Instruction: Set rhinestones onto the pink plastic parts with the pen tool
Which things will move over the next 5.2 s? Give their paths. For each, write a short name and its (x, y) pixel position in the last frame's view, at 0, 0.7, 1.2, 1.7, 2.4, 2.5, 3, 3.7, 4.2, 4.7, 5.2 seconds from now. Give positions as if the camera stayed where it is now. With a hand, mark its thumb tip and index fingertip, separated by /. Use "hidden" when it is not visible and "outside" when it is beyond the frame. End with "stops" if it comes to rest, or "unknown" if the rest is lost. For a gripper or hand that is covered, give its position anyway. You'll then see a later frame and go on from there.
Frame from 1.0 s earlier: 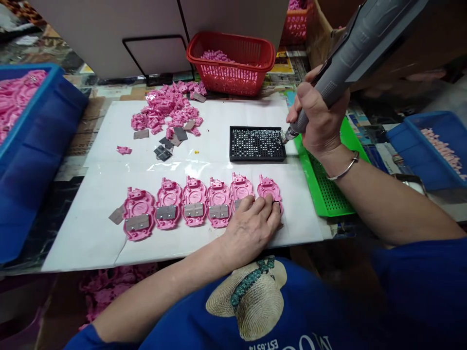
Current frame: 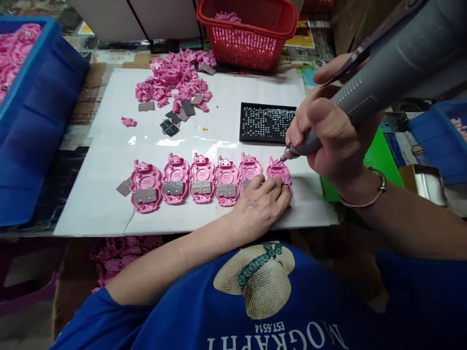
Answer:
grey electric screwdriver: (379, 86) (361, 95) (421, 40) (396, 12) (424, 14) (421, 37) (387, 81) hidden outside (390, 5) (390, 7)
pink toy shell with black plate: (279, 177) (279, 177) (279, 177) (279, 177) (279, 177) (279, 177) (279, 178) (305, 177) (304, 184) stops
pink toy shell with grey plate: (250, 173) (250, 173) (250, 173) (250, 173) (250, 173) (250, 173) (250, 173) (250, 173) (267, 177) (272, 177) (272, 178)
left hand: (282, 199)/(286, 186) (284, 200)/(286, 187) (284, 200)/(285, 187) (280, 199)/(285, 187) (284, 199)/(285, 187) (286, 199)/(285, 187) (283, 199)/(286, 186) (303, 201)/(305, 189) (258, 197)/(266, 180) (267, 198)/(273, 181) (267, 197)/(273, 181)
right hand: (309, 106)/(319, 82) (292, 122)/(306, 102) (327, 73)/(342, 44) (324, 49)/(340, 39) (347, 34)/(364, 23) (346, 56)/(362, 38) (309, 114)/(317, 91) (425, 13)/outside (328, 32)/(349, 15) (322, 42)/(337, 33) (322, 41)/(336, 37)

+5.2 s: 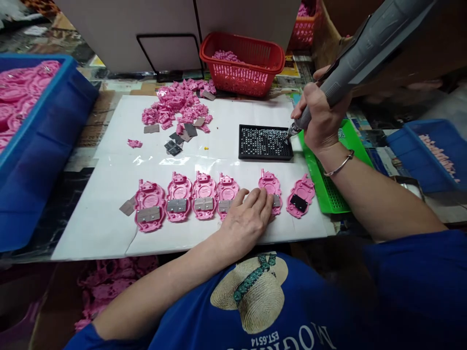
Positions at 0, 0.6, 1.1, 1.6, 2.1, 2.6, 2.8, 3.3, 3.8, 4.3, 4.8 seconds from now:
grey electric screwdriver: (354, 63) (359, 78) (337, 115) (332, 119) (381, 50) (361, 60) (361, 59) (364, 62) (384, 54) hidden hidden
left hand: (267, 211)/(271, 195) (269, 209)/(271, 194) (264, 209)/(272, 194) (264, 208)/(272, 193) (266, 208)/(272, 195) (264, 210)/(273, 195) (264, 209)/(273, 195) (266, 209)/(272, 195) (270, 210)/(273, 195) (268, 195)/(268, 197) (274, 200)/(270, 200)
right hand: (305, 84)/(316, 79) (311, 88)/(323, 75) (283, 141)/(289, 116) (269, 149)/(284, 139) (316, 78)/(331, 69) (309, 82)/(318, 80) (307, 86)/(317, 83) (309, 87)/(320, 82) (323, 75)/(336, 67) unknown

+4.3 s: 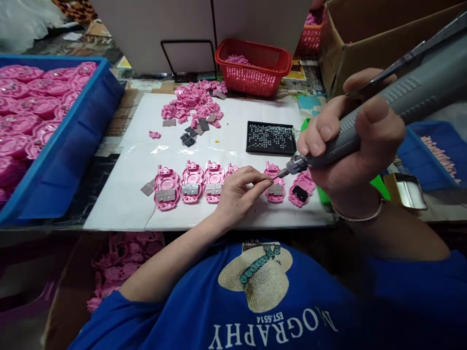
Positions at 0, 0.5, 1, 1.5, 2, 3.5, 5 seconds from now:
grey electric screwdriver: (394, 102) (410, 109) (365, 98) (344, 107) (402, 72) (356, 65) (322, 105)
pink toy shell with grey plate: (274, 184) (274, 184) (274, 183) (274, 182) (292, 177) (286, 176) (286, 176)
pink toy shell with grey plate: (232, 177) (232, 177) (232, 177) (232, 177) (232, 177) (265, 179) (264, 181)
left hand: (272, 180)/(272, 182) (277, 185)/(273, 187) (279, 199)/(279, 185) (275, 197)/(279, 184) (291, 193)/(296, 181) (266, 201)/(273, 188) (270, 200)/(274, 187)
right hand: (360, 99)/(351, 88) (372, 118)/(349, 99) (308, 122)/(313, 106) (289, 132)/(297, 124) (357, 72)/(364, 63) (309, 87)/(319, 83) (266, 134)/(281, 132)

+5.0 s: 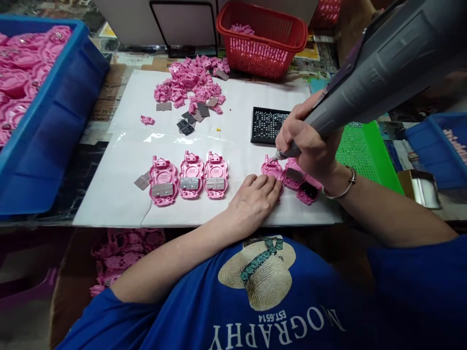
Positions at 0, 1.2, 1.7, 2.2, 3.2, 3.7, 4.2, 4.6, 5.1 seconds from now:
grey electric screwdriver: (365, 83) (395, 26) (424, 31) (385, 70) (447, 37) (420, 22) (402, 31) (419, 16) (366, 62)
pink toy shell with grey plate: (271, 176) (272, 175) (272, 175) (272, 175) (320, 188) stops
pink toy shell with grey plate: (215, 176) (215, 176) (215, 176) (215, 176) (214, 171) (265, 175) stops
left hand: (276, 197)/(281, 182) (276, 197)/(280, 183) (278, 196)/(280, 184) (278, 196)/(280, 183) (240, 193)/(247, 174) (264, 194)/(270, 182) (271, 195)/(274, 182) stops
right hand: (285, 121)/(299, 119) (332, 54)/(340, 55) (346, 50)/(358, 44) (303, 111)/(310, 95) (377, 50)/(393, 38) (341, 56)/(352, 48) (336, 58)/(346, 56) (350, 37)/(361, 38) (291, 104)/(298, 85)

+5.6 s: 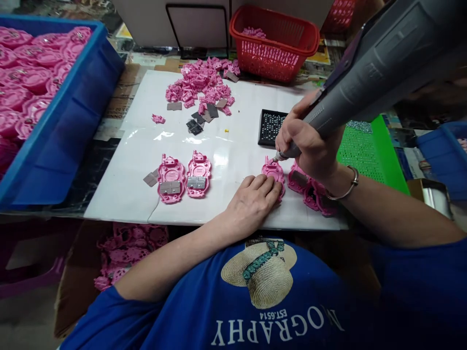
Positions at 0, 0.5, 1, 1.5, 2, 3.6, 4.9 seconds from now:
grey electric screwdriver: (365, 80) (447, 25) (414, 32) (409, 36) (421, 51) hidden (410, 43)
pink toy shell with grey plate: (273, 177) (272, 176) (272, 177) (272, 177) (272, 177) (301, 176) (300, 177)
pink toy shell with grey plate: (198, 175) (198, 175) (198, 175) (198, 175) (198, 175) (198, 175) (270, 173)
left hand: (277, 198)/(280, 184) (273, 197)/(279, 185) (275, 198)/(279, 185) (276, 198)/(279, 185) (274, 197)/(279, 185) (296, 196)/(302, 178) (270, 193)/(276, 183)
right hand: (283, 123)/(296, 115) (345, 69)/(354, 56) (344, 64)/(359, 54) (340, 67)/(351, 61) (352, 68)/(361, 61) unknown

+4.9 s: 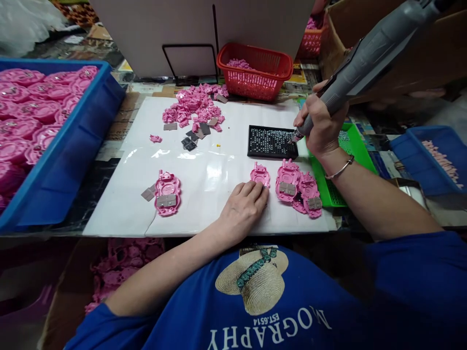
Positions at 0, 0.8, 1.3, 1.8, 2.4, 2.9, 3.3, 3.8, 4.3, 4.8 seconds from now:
grey electric screwdriver: (354, 74) (318, 94) (313, 99) (309, 95) (364, 74) (358, 76) (359, 78) (367, 69) (331, 97) (322, 97)
right hand: (305, 97)/(315, 92) (268, 124)/(274, 110) (268, 128)/(273, 112) (256, 132)/(267, 127) (315, 93)/(324, 91) (310, 98)/(320, 94) (311, 98)/(321, 94) (321, 87)/(330, 82) (279, 125)/(285, 112) (264, 132)/(276, 133)

